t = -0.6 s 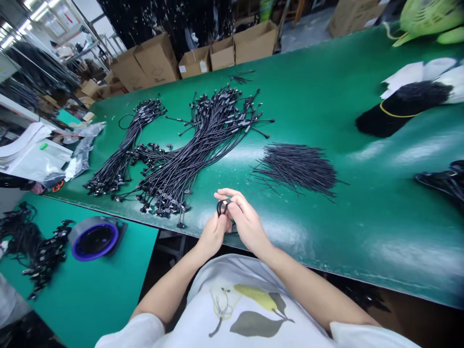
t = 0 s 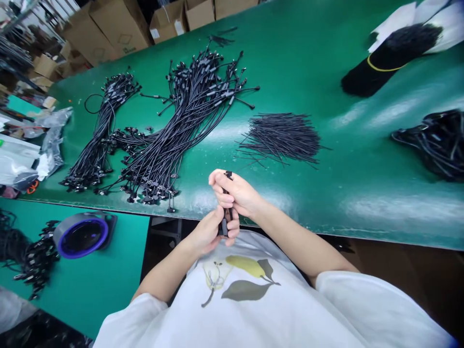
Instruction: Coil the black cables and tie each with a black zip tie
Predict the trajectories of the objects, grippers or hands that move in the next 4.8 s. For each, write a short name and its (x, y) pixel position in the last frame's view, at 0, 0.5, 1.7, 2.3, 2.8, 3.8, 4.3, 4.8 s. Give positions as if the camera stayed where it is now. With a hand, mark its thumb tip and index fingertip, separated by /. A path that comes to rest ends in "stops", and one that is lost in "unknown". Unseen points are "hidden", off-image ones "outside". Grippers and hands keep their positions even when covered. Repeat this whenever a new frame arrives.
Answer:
black cable with connectors: (225, 207) (233, 213) (230, 212) (230, 221) (224, 190) (185, 199) (219, 188) (224, 205)
left hand: (222, 203)/(236, 217) (234, 215)/(237, 224) (229, 213)/(230, 216) (236, 221)/(229, 230) (223, 194)/(227, 201) (185, 202)/(192, 206) (216, 191)/(225, 185) (224, 210)/(222, 215)
right hand: (213, 175)/(211, 184) (241, 184)/(232, 198) (233, 216)/(237, 213) (237, 220)/(239, 221) (264, 165)/(264, 166) (268, 161)/(269, 162) (229, 201)/(225, 201) (220, 216)/(221, 213)

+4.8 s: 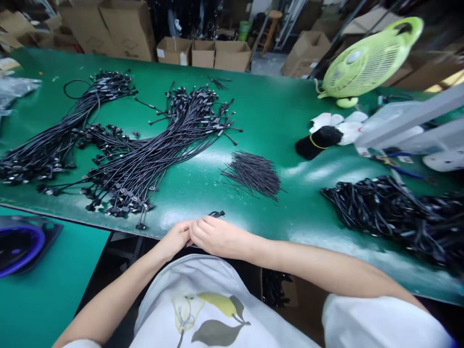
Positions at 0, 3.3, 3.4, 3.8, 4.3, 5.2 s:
black cable with connectors: hidden hidden hidden hidden (165, 117) (187, 211)
left hand: (202, 231)/(198, 236) (110, 162)/(114, 165) (111, 160)/(116, 162) (111, 149)/(119, 149) (89, 173)/(98, 177) (165, 219)/(174, 232)

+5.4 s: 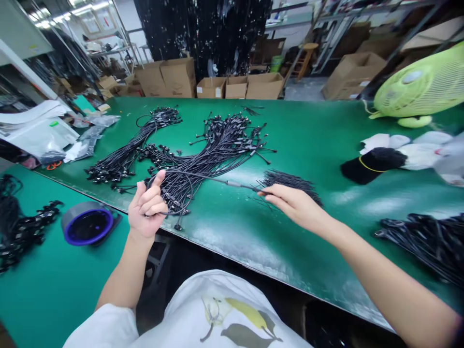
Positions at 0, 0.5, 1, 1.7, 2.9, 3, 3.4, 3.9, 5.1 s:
black cable with connectors: (190, 178) (231, 212) (232, 226) (247, 248) (244, 240) (244, 240) (246, 244) (245, 254) (245, 229)
left hand: (144, 179)/(159, 176) (225, 215)/(227, 227) (233, 230)/(233, 242) (247, 250)/(248, 264) (241, 248)/(240, 239) (240, 243)/(238, 242) (249, 251)/(252, 252) (247, 256)/(242, 264) (246, 232)/(243, 241)
right hand: (265, 197)/(258, 196) (232, 209)/(235, 201) (240, 213)/(230, 223) (270, 212)/(241, 219) (248, 249)/(261, 242) (246, 249)/(259, 241) (248, 250)/(258, 251) (251, 252)/(250, 256) (307, 189)/(302, 187)

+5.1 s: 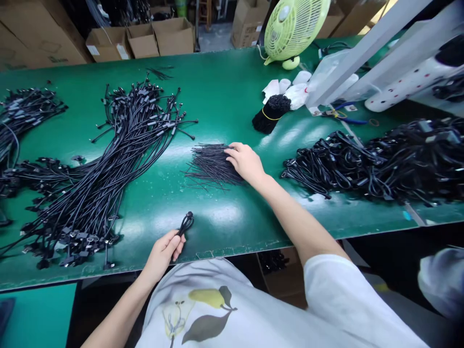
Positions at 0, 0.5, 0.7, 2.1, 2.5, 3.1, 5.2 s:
black cable with connectors: (182, 230) (183, 231) (188, 224) (158, 204) (153, 218) (142, 248) hidden
black zip tie: hidden (238, 161) (202, 207) hidden hidden hidden hidden
left hand: (181, 236)/(185, 243) (185, 236)/(189, 240) (186, 234)/(193, 222) (164, 215)/(172, 209) unknown
right hand: (226, 160)/(223, 158) (243, 159)/(239, 161) (208, 202)/(208, 205) unknown

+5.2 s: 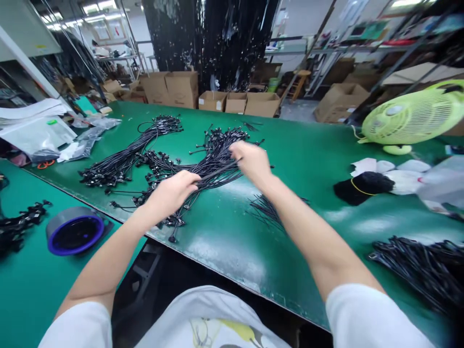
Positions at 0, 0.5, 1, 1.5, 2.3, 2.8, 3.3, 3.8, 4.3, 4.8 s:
black cable with connectors: (216, 171) (237, 154) (240, 212) (206, 195) (237, 225) (235, 226) (241, 248) (249, 259) (238, 270) (245, 275)
left hand: (196, 187)/(200, 184) (179, 174)/(184, 181) (241, 226)/(246, 233) (179, 190)/(190, 187) (229, 227)/(234, 230) (224, 215)/(228, 236) (238, 249)/(236, 265) (246, 266)/(247, 274) (238, 261)/(231, 274) (245, 274)/(239, 284)
right hand: (237, 149)/(232, 149) (299, 189)/(310, 192) (255, 223)/(256, 221) (266, 234)/(261, 232) (243, 245)/(249, 253) (252, 214)/(245, 224) (245, 231)/(234, 233) (247, 228)/(240, 237) (245, 267)/(239, 252) (246, 275)/(248, 277)

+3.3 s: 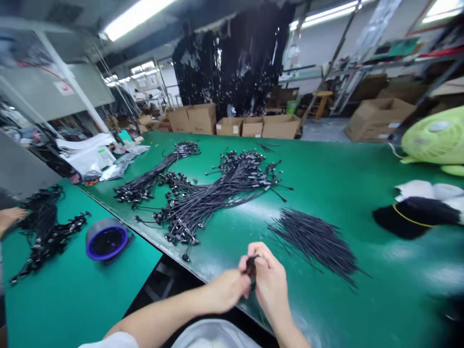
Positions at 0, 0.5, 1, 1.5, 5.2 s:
black cable with connectors: (251, 271) (260, 283) (250, 297) (260, 308) (238, 252)
left hand: (248, 271)/(248, 292) (256, 290)/(261, 304) (251, 288)/(243, 303) (260, 306)/(253, 317) (239, 252)/(243, 252)
right hand: (253, 250)/(245, 254) (255, 248)/(251, 259) (256, 293)/(251, 276) (261, 307)/(265, 312) (237, 266)/(237, 280)

